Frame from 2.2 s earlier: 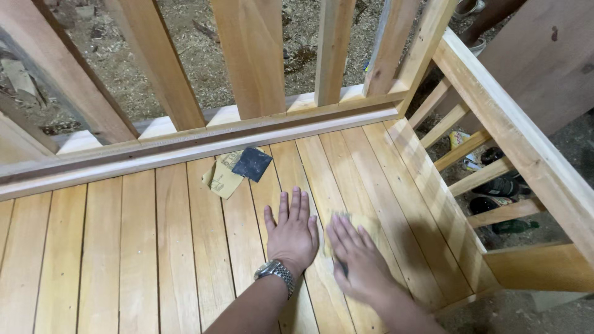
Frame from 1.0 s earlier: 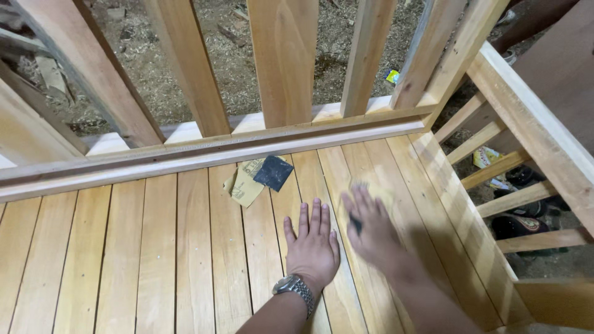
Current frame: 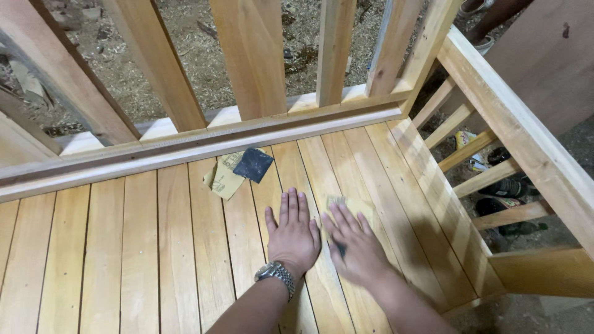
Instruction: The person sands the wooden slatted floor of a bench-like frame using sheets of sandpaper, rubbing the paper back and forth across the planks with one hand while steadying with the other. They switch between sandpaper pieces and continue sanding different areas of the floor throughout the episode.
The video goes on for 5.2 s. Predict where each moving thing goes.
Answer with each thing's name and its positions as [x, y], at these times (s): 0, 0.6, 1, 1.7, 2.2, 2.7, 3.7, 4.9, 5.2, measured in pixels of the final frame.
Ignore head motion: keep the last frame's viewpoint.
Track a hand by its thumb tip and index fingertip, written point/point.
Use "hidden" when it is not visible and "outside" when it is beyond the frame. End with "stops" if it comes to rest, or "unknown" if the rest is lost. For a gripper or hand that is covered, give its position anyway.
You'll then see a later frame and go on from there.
folded tan sandpaper sheet: [350, 221] [374, 259] [370, 181] [383, 194] [376, 278] [341, 256] [339, 277] [304, 215] [313, 262]
left hand: [312, 222]/[299, 193] [327, 229]/[318, 198] [334, 239]/[326, 203] [328, 233]/[325, 202] [323, 220]/[321, 193] [306, 218]/[308, 191] [287, 241]/[280, 211] [284, 234]/[271, 204] [288, 234]/[270, 201]
right hand: [328, 243]/[320, 210] [355, 286]/[347, 247] [346, 194]/[349, 164] [356, 208]/[359, 177] [355, 306]/[343, 265] [319, 279]/[313, 242] [324, 307]/[315, 267] [281, 239]/[278, 200] [304, 300]/[303, 246]

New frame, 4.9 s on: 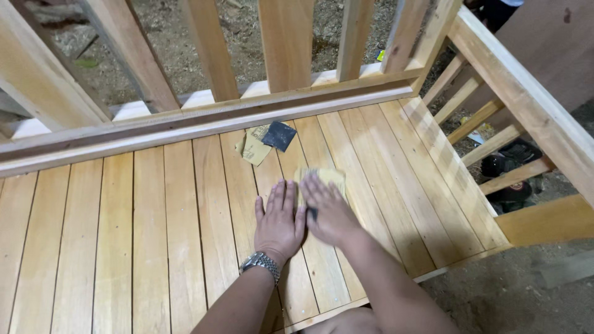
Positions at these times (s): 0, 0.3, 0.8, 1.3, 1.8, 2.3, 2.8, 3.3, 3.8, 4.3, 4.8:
folded tan sandpaper sheet: [320, 188] [329, 231] [328, 233] [318, 220] [322, 222] [318, 220] [316, 217] [306, 220] [297, 232] [275, 215] [278, 207]
left hand: [302, 207]/[288, 180] [304, 208]/[287, 177] [337, 255]/[327, 209] [335, 265]/[336, 208] [353, 251]/[336, 214] [347, 241]/[348, 211] [336, 248]/[336, 216] [318, 253]/[325, 223] [307, 264]/[315, 230] [290, 244]/[290, 211] [297, 232]/[295, 201]
right hand: [300, 210]/[296, 175] [322, 265]/[320, 217] [356, 234]/[366, 206] [358, 233]/[366, 207] [361, 232]/[366, 206] [362, 235]/[367, 210] [361, 239]/[366, 214] [362, 237]/[368, 212] stops

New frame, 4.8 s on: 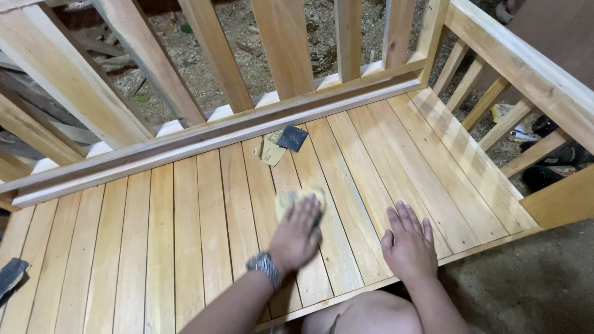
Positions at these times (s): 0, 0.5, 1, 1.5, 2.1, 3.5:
folded tan sandpaper sheet: [300, 207] [303, 191] [315, 183] [345, 215] [340, 176] [407, 186]
left hand: [320, 230]/[316, 201] [327, 208]/[322, 181] [340, 202]/[336, 175] [365, 241]/[367, 211] [362, 194]/[360, 168] [422, 194]/[424, 173]
right hand: [388, 230]/[391, 206] [388, 232]/[391, 207] [383, 236]/[387, 210] [378, 237]/[379, 211] [453, 215]/[461, 200] [507, 191]/[512, 172]

